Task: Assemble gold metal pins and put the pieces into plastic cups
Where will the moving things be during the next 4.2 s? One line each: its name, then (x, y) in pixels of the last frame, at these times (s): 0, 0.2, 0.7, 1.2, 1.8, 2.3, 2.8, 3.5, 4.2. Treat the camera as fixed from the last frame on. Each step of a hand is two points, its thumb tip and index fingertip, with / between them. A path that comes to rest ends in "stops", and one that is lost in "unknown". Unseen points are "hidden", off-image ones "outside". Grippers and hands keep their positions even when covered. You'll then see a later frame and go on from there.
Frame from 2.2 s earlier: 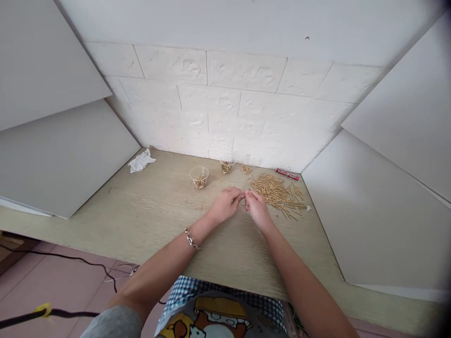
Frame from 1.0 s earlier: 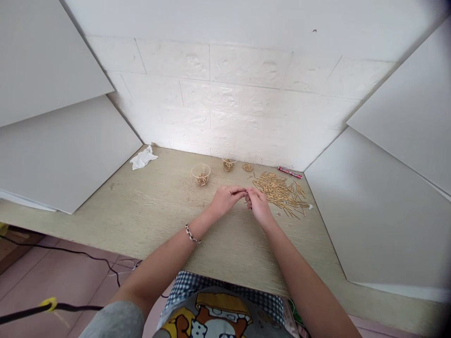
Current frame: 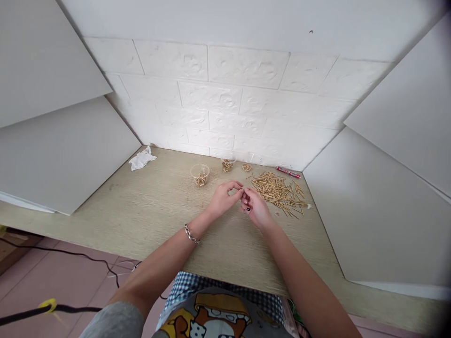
left hand: (242, 191)/(243, 193) (243, 192)/(245, 191) (243, 197)/(243, 198) (240, 199)/(242, 202) (238, 203)/(241, 202) (237, 203)/(239, 203) (236, 201)/(240, 202) (238, 199)/(241, 196) (227, 196)/(239, 193)
right hand: (244, 189)/(245, 195) (246, 189)/(246, 196) (243, 193)/(244, 202) (241, 197)/(241, 202) (240, 199)/(240, 202) (239, 199)/(237, 201) (239, 199)/(237, 202) (242, 194)/(242, 202) (240, 200)/(238, 200)

